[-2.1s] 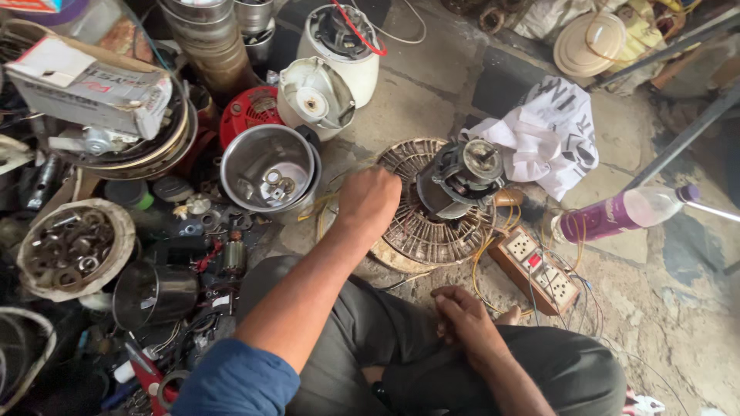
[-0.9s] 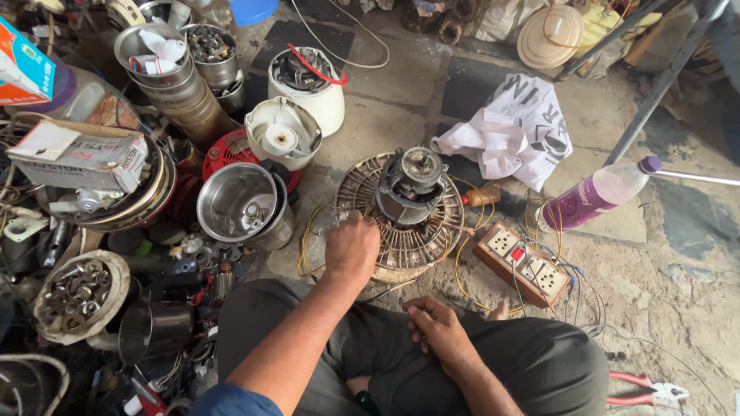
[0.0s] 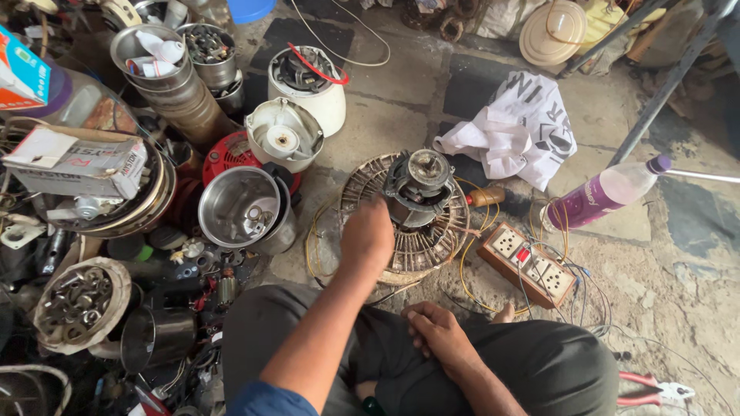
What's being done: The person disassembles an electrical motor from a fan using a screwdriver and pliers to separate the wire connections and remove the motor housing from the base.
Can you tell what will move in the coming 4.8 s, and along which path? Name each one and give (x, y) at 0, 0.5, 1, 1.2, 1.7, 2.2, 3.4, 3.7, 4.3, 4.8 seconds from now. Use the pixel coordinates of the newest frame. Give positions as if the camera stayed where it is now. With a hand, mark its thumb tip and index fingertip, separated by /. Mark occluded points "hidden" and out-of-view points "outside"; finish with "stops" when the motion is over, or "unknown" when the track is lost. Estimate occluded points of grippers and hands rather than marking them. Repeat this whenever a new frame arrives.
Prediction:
soldering iron with yellow cord: (391, 296) (391, 296) (391, 296) (391, 296) (391, 296) (390, 292) (324, 218) (339, 245) (311, 233) (281, 226)
beige extension socket box: hidden hidden hidden hidden hidden hidden outside outside outside (704, 387)
left hand: (379, 208)/(377, 209) (372, 254)/(366, 228) (367, 205)/(368, 209) (381, 200)/(379, 206) (353, 230)/(330, 195) (323, 219)/(314, 205) (327, 242)/(328, 238) (343, 259)/(341, 251) (320, 249)/(316, 239) (291, 242)/(287, 242)
right hand: (413, 316)/(404, 314) (413, 316)/(405, 315) (418, 318)/(411, 319) (417, 317)/(411, 320) (414, 319)/(408, 321) (398, 306)/(387, 289) (581, 267)/(593, 253) (558, 259)/(563, 248) outside (675, 379)/(696, 393)

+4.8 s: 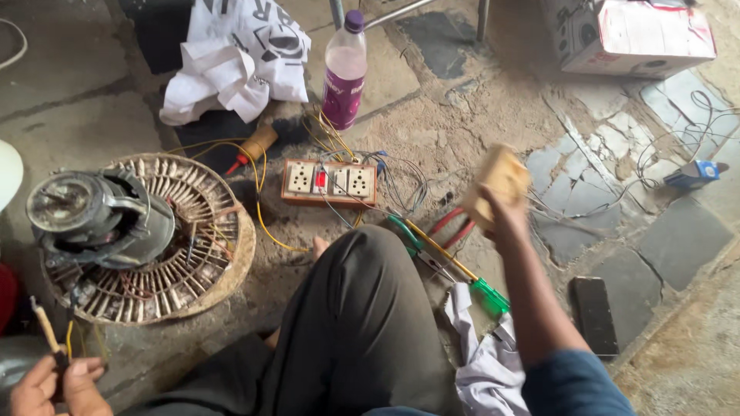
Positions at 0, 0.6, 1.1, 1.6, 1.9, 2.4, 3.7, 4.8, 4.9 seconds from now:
soldering iron with yellow cord: (52, 341) (46, 347) (46, 342) (98, 349) (91, 328) (64, 346) (97, 310) (90, 314) (92, 315)
beige extension socket box: (497, 187) (430, 175) stops
teal-handled cutting pliers: (416, 245) (416, 245) (416, 245) (416, 245) (416, 245) (416, 245) (416, 245) (436, 260) (441, 269)
short green-handled screwdriver: outside outside outside (310, 413) (289, 358) (238, 329) stops
left hand: (71, 353)/(76, 351) (83, 359)/(59, 357) (71, 364)/(51, 361) (103, 363)/(78, 354) (96, 367)/(68, 364) (70, 386)/(43, 377) (113, 318)/(102, 325) (108, 332)/(86, 336) (108, 334)/(85, 338)
right hand: (483, 193)/(502, 189) (412, 260)/(410, 253) outside/(330, 406) outside outside (279, 357)/(249, 348) (440, 259)/(454, 250) (440, 266)/(445, 263) (445, 263)/(449, 262)

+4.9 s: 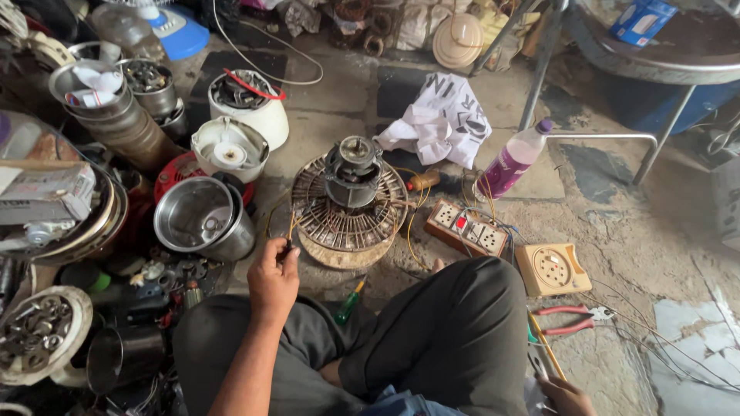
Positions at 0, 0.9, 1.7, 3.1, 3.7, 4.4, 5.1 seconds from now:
soldering iron with yellow cord: (290, 233) (294, 235) (277, 237) (279, 231) (312, 237) (327, 250) (337, 246)
teal-handled cutting pliers: (535, 356) (453, 329) (465, 354) (465, 354) (432, 384) (419, 196) (394, 173)
small plug on yellow cord: hidden hidden (531, 235) (556, 243) (543, 255) stops
left hand: (297, 249)/(286, 244) (301, 250)/(289, 243) (292, 251)/(279, 247) (291, 246)/(279, 243) (311, 254)/(304, 245) (319, 266)/(316, 254) (337, 254)/(334, 244)
right hand: (540, 356)/(543, 359) (449, 355)/(449, 341) (533, 234)/(533, 226) (546, 243)/(559, 243) outside/(467, 402) (431, 224)/(415, 215) (409, 205)/(407, 205)

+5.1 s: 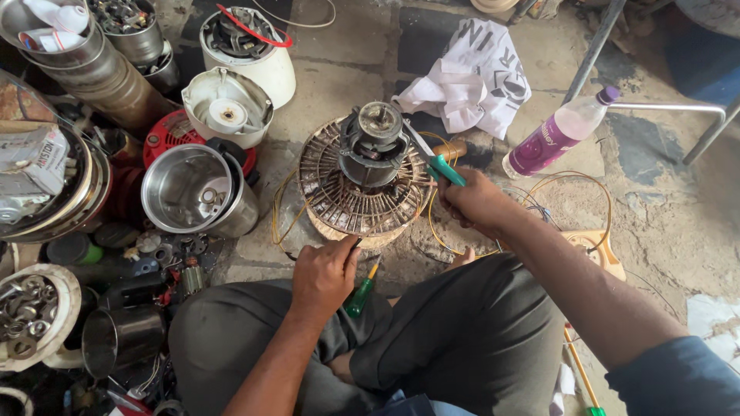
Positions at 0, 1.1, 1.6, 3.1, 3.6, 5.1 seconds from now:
soldering iron with yellow cord: (357, 239) (355, 239) (355, 238) (353, 236) (353, 235) (210, 211)
left hand: (358, 250)/(354, 236) (354, 248)/(350, 234) (354, 247)/(350, 235) (352, 246)/(350, 233) (353, 245)/(351, 232) (238, 229)/(230, 227)

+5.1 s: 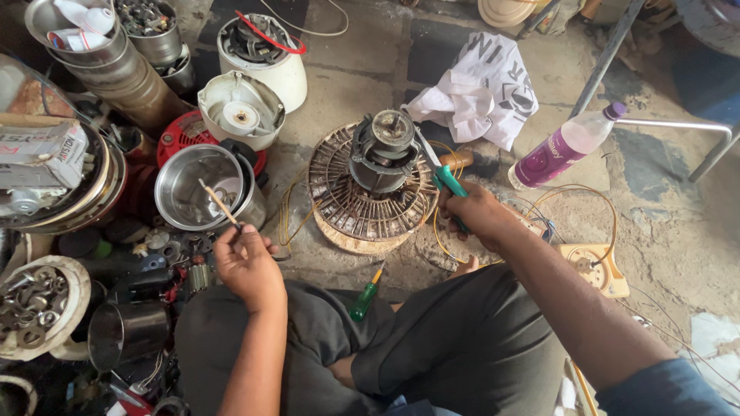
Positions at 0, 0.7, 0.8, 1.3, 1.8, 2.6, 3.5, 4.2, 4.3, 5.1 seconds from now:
soldering iron with yellow cord: (224, 209) (235, 204) (233, 204) (237, 195) (253, 199) (251, 204) hidden (350, 247) stops
teal-handled cutting pliers: (444, 177) (454, 183) (485, 205) outside outside outside outside hidden hidden hidden
small plug on yellow cord: (584, 266) (584, 266) (584, 266) (584, 266) (594, 268) (597, 273) (632, 242) (583, 230) stops
left hand: (250, 228)/(242, 225) (259, 226)/(250, 223) (257, 224)/(250, 221) (263, 217)/(253, 214) (274, 223)/(267, 222) (272, 226)/(265, 224) (300, 237)/(250, 227) (327, 177)/(326, 172) (331, 173)/(329, 172) (317, 173)/(322, 163)
right hand: (446, 205)/(443, 204) (464, 200)/(443, 199) (487, 232)/(468, 232) (567, 370)/(559, 371) (580, 260)/(595, 279) (587, 268)/(595, 276) (635, 243)/(638, 239) (531, 243)/(537, 229) (520, 236)/(529, 219) (382, 172)/(409, 119)

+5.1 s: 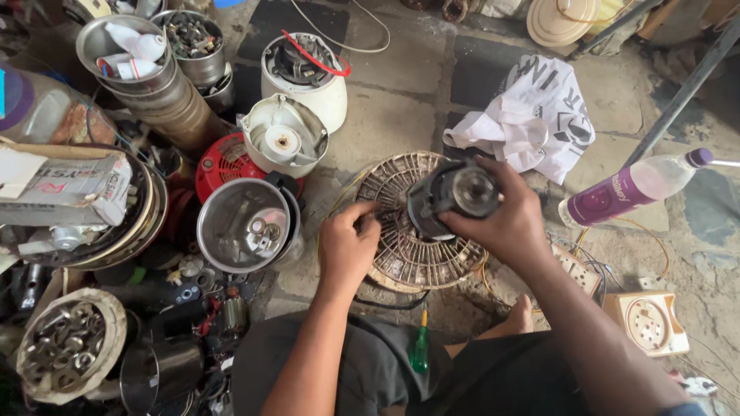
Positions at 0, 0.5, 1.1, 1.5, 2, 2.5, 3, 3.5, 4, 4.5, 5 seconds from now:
grey electric motor with wires: (453, 199) (506, 210) (515, 219) (446, 239) (424, 185) (425, 184) (427, 192) (427, 194) (425, 174) (438, 187) (441, 195)
left hand: (372, 213)/(375, 201) (306, 192)/(300, 181) (446, 234)/(450, 232) (488, 285)/(479, 228) (455, 217)/(405, 170) (435, 209)/(409, 168) (418, 216)/(400, 171) (413, 216)/(400, 175) (445, 209)/(403, 158) (452, 228)/(416, 163) (454, 231)/(413, 166)
right hand: (445, 218)/(479, 161) (545, 216)/(556, 195) (570, 220)/(530, 205) (487, 223)/(457, 229) (448, 243)/(431, 247) (466, 242)/(452, 235) (473, 239)/(468, 262) (471, 239)/(455, 233) (602, 240)/(551, 262) (447, 335)/(432, 314) (443, 343)/(427, 329)

